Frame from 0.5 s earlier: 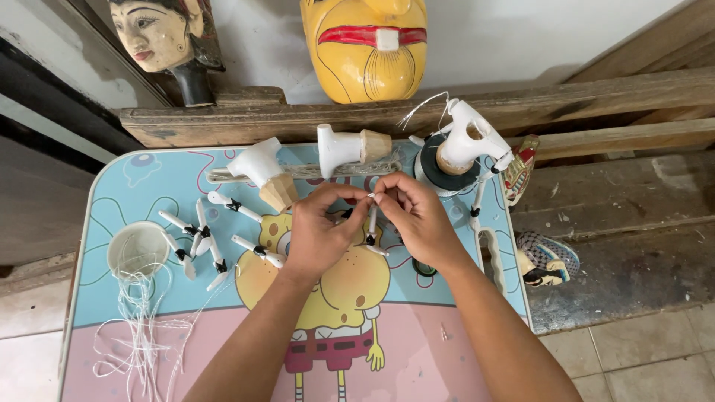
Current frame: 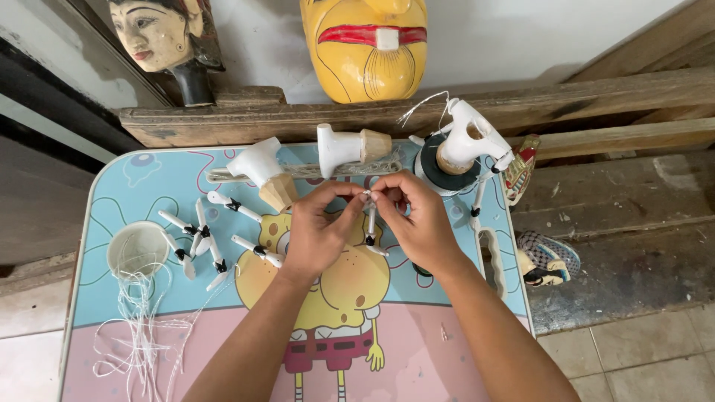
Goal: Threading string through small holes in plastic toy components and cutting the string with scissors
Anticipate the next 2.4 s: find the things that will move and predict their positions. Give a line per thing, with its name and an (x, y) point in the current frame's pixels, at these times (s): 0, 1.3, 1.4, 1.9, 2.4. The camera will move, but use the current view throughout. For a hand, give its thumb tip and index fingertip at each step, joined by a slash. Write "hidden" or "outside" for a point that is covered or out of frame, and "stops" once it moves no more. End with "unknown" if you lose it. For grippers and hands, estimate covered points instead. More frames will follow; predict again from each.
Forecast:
left hand: (359, 196)/(365, 192) (372, 204)/(370, 195) (370, 202)/(371, 197) (368, 200)/(369, 197) (364, 199)/(366, 194)
right hand: (375, 194)/(373, 191) (377, 193)/(373, 194) (375, 192)/(372, 195) (384, 195)/(382, 195) (371, 200)/(365, 174)

